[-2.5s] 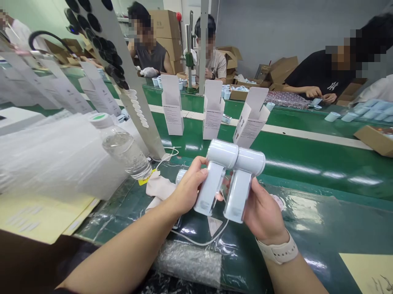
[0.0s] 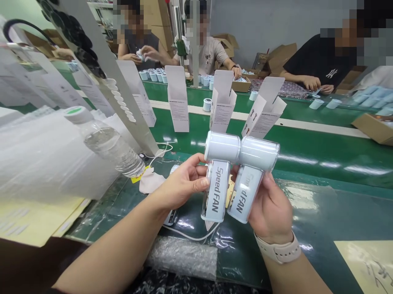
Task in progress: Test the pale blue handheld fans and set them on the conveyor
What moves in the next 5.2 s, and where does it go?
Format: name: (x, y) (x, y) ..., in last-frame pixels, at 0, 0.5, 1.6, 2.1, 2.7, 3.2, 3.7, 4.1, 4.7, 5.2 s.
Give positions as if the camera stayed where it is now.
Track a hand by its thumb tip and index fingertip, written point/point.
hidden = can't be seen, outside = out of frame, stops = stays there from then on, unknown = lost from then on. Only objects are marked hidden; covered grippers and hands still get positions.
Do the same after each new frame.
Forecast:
pale blue handheld fan: (219, 172) (220, 177) (125, 166) (159, 162) (142, 178) (194, 189) (358, 187) hidden hidden hidden
pale blue handheld fan: (252, 176) (246, 183) (296, 201) (282, 179) (317, 197) hidden hidden hidden hidden hidden
pale blue handheld fan: (173, 200) (173, 200) (173, 200) (173, 200) (173, 200) (173, 200) (173, 200) (169, 204) (179, 180) (161, 157)
pale blue handheld fan: (205, 166) (205, 166) (205, 166) (205, 166) (205, 166) (205, 166) (205, 166) (205, 166) (211, 171) (180, 150)
left hand: (214, 182)/(217, 160) (215, 181)/(216, 170) (135, 190)/(156, 177) (185, 173)/(186, 163) (170, 190)/(181, 178) (194, 206)/(197, 148) (204, 176)/(203, 165) (192, 178)/(186, 161) (206, 158)/(204, 161) (172, 143)/(190, 149)
right hand: (263, 169)/(251, 160) (253, 171)/(240, 172) (277, 209)/(279, 194) (259, 182)/(269, 174) (296, 200)/(287, 190) (186, 222)/(217, 163) (359, 197)/(366, 185) (362, 195)/(380, 184) (215, 187)/(207, 172) (227, 187)/(226, 184)

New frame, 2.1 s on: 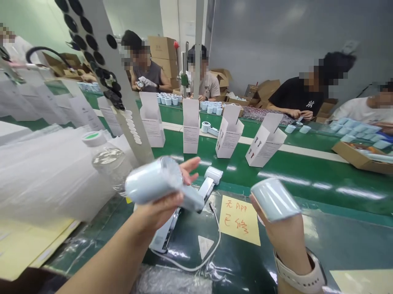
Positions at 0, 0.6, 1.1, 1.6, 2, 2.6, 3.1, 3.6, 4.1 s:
pale blue handheld fan: (166, 185) (153, 200) (195, 211) (349, 212) hidden hidden hidden hidden hidden
pale blue handheld fan: (274, 203) (302, 221) hidden hidden hidden hidden hidden hidden hidden
pale blue handheld fan: (166, 229) (166, 229) (166, 229) (166, 229) (172, 223) (188, 198) (178, 180) (178, 189) (165, 189)
pale blue handheld fan: (208, 186) (208, 186) (208, 186) (208, 186) (208, 186) (211, 193) (190, 178) (191, 191) (165, 191)
white charging cable: (193, 270) (193, 270) (193, 270) (193, 270) (193, 270) (193, 270) (200, 269) (195, 282) (181, 288)
left hand: (189, 195)/(189, 185) (178, 211)/(185, 200) (196, 228)/(198, 171) (202, 197)/(201, 186) (191, 200)/(185, 182) (206, 179)/(203, 182) (176, 165)/(191, 170) (166, 172)/(193, 180) (158, 178)/(189, 185)
right hand: (254, 205)/(263, 197) (285, 224)/(278, 213) (184, 246)/(216, 184) (351, 222)/(356, 210) (354, 220)/(368, 209) (212, 209)/(205, 193) (224, 209)/(224, 206) (194, 223)/(198, 225) (198, 213)/(198, 228)

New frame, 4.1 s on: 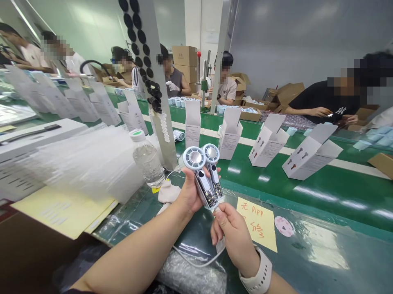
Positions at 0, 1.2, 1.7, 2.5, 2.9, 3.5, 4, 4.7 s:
pale blue handheld fan: hidden hidden hidden (232, 208) (238, 226) (242, 213) (237, 169) (242, 175)
pale blue handheld fan: (214, 171) (219, 172) (210, 168) (239, 214) (249, 241) (253, 223) (253, 186) (253, 186)
white charging cable: (203, 265) (203, 266) (201, 258) (206, 254) stops
pale pink wiping cloth: (168, 194) (168, 194) (168, 194) (256, 186) (267, 215) (261, 187) hidden hidden
left hand: (186, 169)/(209, 180) (186, 175)/(212, 182) (177, 167)/(204, 174) (223, 181)/(232, 210) (236, 204)/(241, 238) (224, 193)/(232, 221) (222, 182)/(227, 178) (229, 195)/(226, 178)
right hand: (217, 206)/(215, 220) (223, 201)/(219, 218) (210, 213)/(203, 200) (260, 185)/(252, 187) (250, 223)/(232, 197) (255, 181)/(248, 187) (237, 207)/(238, 188) (243, 199)/(244, 185)

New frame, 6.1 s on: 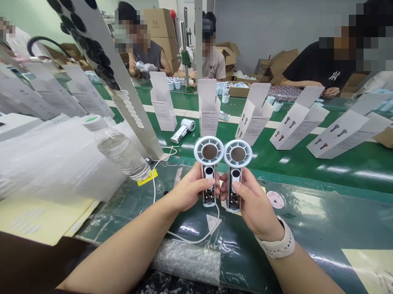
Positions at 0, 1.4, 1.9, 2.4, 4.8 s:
pale blue handheld fan: (209, 169) (206, 174) (215, 173) (219, 175) hidden
pale blue handheld fan: (236, 172) (243, 176) (252, 177) (250, 178) (323, 216)
left hand: (219, 181)/(215, 173) (210, 180)/(218, 176) (215, 178)/(222, 165) (213, 183)/(217, 165) unknown
right hand: (231, 178)/(228, 170) (251, 168)/(240, 176) (261, 170)/(249, 174) (255, 164)/(243, 160) (275, 212)/(276, 196)

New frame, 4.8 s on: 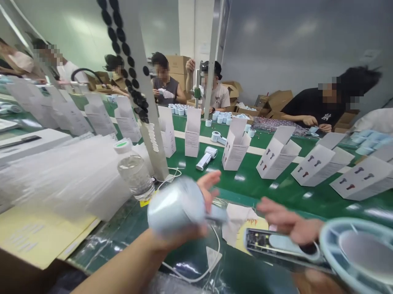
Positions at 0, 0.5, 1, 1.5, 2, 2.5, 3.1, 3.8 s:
pale blue handheld fan: hidden (183, 191) (175, 200) (205, 211) (210, 219) (218, 220) (206, 229) (209, 240)
pale blue handheld fan: (322, 253) (313, 245) (305, 238) (232, 217) (219, 222) (212, 268) (220, 289) (228, 286)

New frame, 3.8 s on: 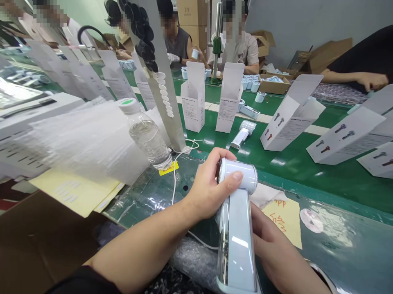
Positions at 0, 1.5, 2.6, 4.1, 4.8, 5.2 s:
pale blue handheld fan: (236, 220) outside hidden hidden hidden hidden
pale blue handheld fan: (255, 265) outside hidden hidden hidden hidden
white charging cable: (208, 246) (208, 246) (208, 246) (214, 252) (213, 248) (213, 248)
left hand: (243, 173)/(234, 164) (242, 177)/(242, 166) (243, 193)/(248, 173) (241, 173)/(228, 157) (257, 199)/(252, 178) (256, 205)/(255, 183)
right hand: (231, 227)/(228, 193) outside (242, 150)/(246, 145) (233, 188)/(233, 200) (254, 185)/(261, 158) (251, 190)/(264, 156)

